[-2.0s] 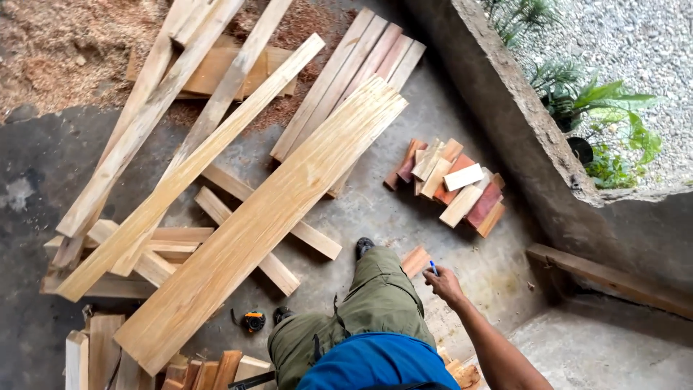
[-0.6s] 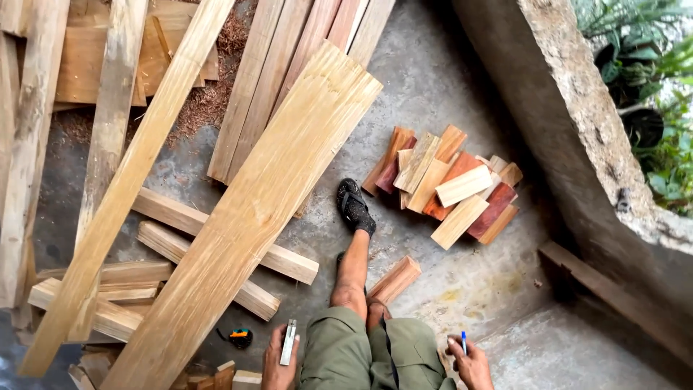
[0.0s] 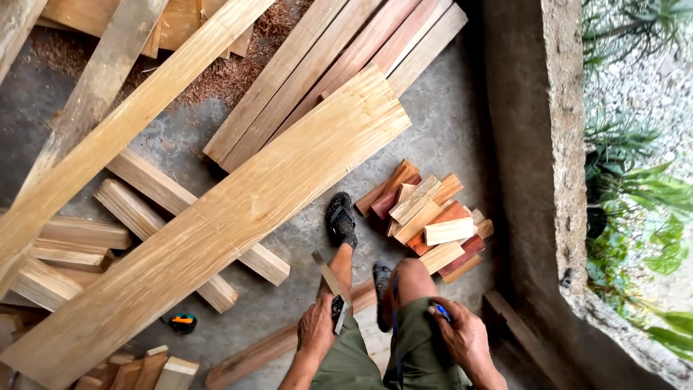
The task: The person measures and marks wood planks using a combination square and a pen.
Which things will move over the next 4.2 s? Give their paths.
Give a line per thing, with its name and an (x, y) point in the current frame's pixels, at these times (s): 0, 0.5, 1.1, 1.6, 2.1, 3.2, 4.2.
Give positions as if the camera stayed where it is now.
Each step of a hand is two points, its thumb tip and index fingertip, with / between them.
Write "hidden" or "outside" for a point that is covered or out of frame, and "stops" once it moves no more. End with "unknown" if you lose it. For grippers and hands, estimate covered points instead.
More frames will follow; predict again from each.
combination square with steel blade and black head: (338, 295) (329, 280) (352, 274) (382, 200) (380, 199) (386, 176) (384, 173)
blue-capped pen: (442, 312) (451, 246) (482, 193) (402, 157) (387, 191) (409, 137) (390, 151)
left hand: (328, 323)/(328, 297) (339, 297)/(326, 284) (368, 289)/(356, 283) (392, 252)/(389, 220) (391, 199)/(387, 194) (381, 166)/(387, 168) (378, 161)/(377, 156)
right hand: (432, 310)/(433, 300) (442, 245)/(446, 239) (471, 199)/(481, 191) (392, 166)/(394, 167) (384, 192)/(377, 190) (398, 145)/(395, 136) (393, 153)/(384, 145)

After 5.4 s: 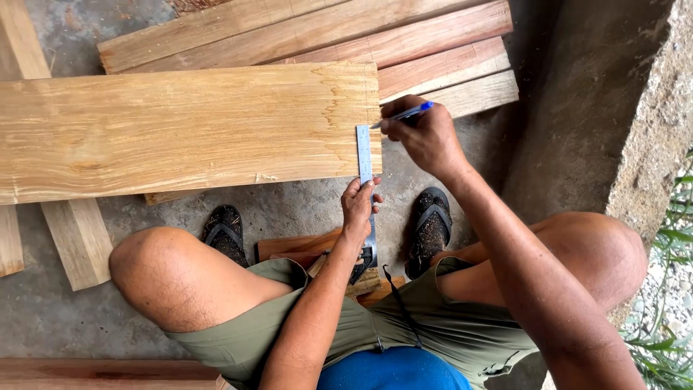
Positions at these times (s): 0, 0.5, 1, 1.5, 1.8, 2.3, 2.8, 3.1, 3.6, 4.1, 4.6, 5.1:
combination square with steel blade and black head: (367, 202) (369, 203) (369, 201) (371, 203) (360, 190) (340, 154) (350, 148) (353, 139) stops
blue-capped pen: (403, 115) (389, 108) (383, 108) (387, 109) (444, 93) (429, 154) (420, 165) stops
left hand: (371, 181)/(375, 177) (372, 181)/(377, 179) (373, 180)/(377, 178) (374, 181)/(379, 179) (350, 165)/(355, 167) (303, 153)/(307, 144) (327, 151)/(332, 153) (347, 151)/(342, 146) (351, 152)/(342, 140) (351, 149)/(340, 135) stops
right hand: (383, 119)/(387, 113) (374, 113)/(380, 112) (370, 112)/(376, 112) (372, 114)/(377, 115) (422, 96)/(420, 94) (405, 154)/(418, 151) (397, 162)/(400, 161) (396, 161)/(395, 161) (396, 161)/(398, 160) (395, 160)/(396, 161) (393, 165)/(392, 166) (393, 163)/(391, 164)

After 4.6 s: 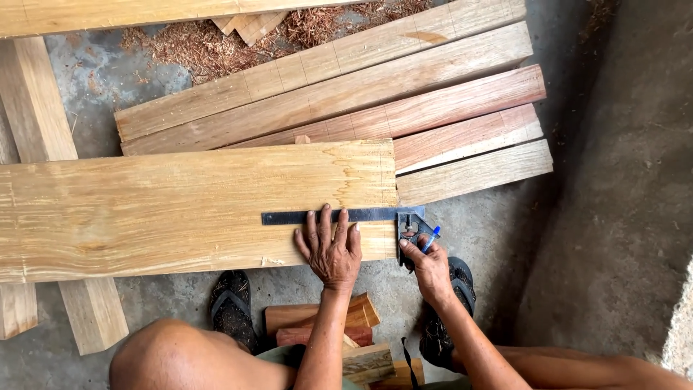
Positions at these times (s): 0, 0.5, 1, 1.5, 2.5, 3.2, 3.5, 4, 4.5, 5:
combination square with steel blade and black head: (356, 214) (356, 214) (355, 215) (355, 214) (355, 216) (346, 214) stops

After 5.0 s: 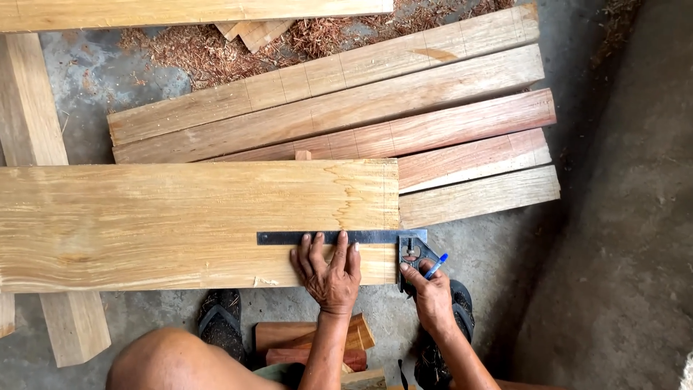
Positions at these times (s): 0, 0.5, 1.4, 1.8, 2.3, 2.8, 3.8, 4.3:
combination square with steel blade and black head: (355, 237) (356, 236) (354, 235) (353, 233) (353, 233) (353, 231) (354, 230) (679, 108)
blue-capped pen: (434, 269) (436, 269) (414, 218) (411, 216) (411, 218) (413, 215) (420, 216) outside
left hand: (357, 246)/(344, 234) (357, 246)/(345, 234) (356, 245)/(344, 231) (355, 243)/(343, 231) (355, 243)/(343, 230) (354, 241)/(343, 230) (352, 241)/(341, 230) (304, 224)/(259, 221)
right hand: (405, 265)/(402, 262) (406, 267)/(404, 263) (394, 222)/(399, 222) (387, 224)/(394, 223) (387, 225)/(395, 224) (393, 222)/(400, 219) (401, 228)/(405, 228) outside/(692, 137)

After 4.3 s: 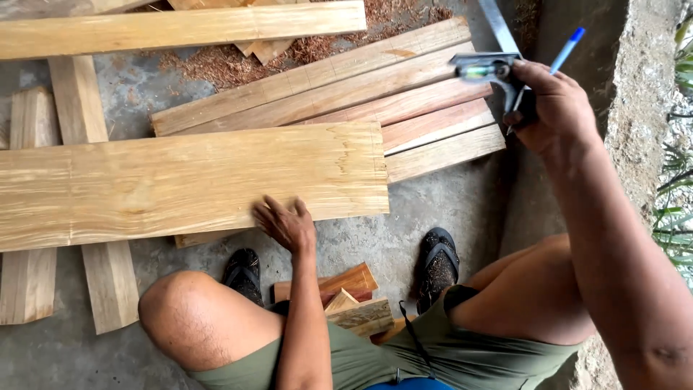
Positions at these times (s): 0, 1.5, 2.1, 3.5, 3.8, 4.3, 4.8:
combination square with steel blade and black head: (500, 54) (409, 80) (399, 81) (288, 193) (285, 196) (283, 200) (286, 205)
blue-capped pen: (552, 68) (457, 112) (445, 112) (394, 155) (371, 180) (367, 180) (368, 190)
left hand: (297, 197)/(260, 195) (281, 225)/(264, 224) (317, 243)/(322, 248) (235, 197)/(239, 200) (234, 188)/(230, 185) (231, 190)/(229, 187) (241, 209)/(234, 199)
right hand: (520, 67)/(512, 69) (435, 89)/(434, 100) (422, 91)/(425, 102) (373, 157)/(383, 147) (365, 188)/(368, 183) (364, 190)/(364, 185) (367, 199)/(368, 195)

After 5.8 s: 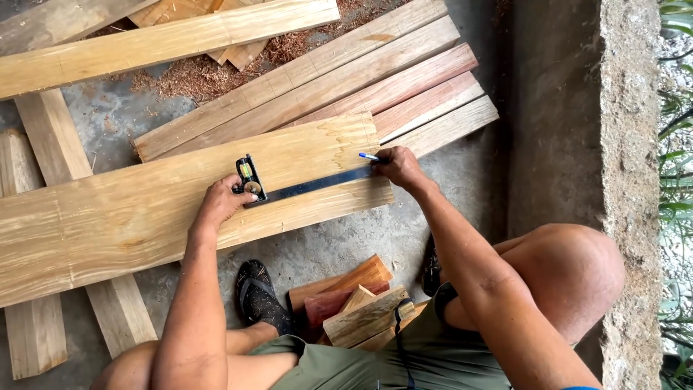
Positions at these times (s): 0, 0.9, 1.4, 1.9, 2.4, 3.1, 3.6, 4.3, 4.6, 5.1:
blue-capped pen: (372, 158) (343, 213) (326, 228) (298, 206) stops
right hand: (375, 168)/(373, 164) (319, 206)/(323, 200) (305, 226)/(307, 219) (278, 204)/(280, 197) stops

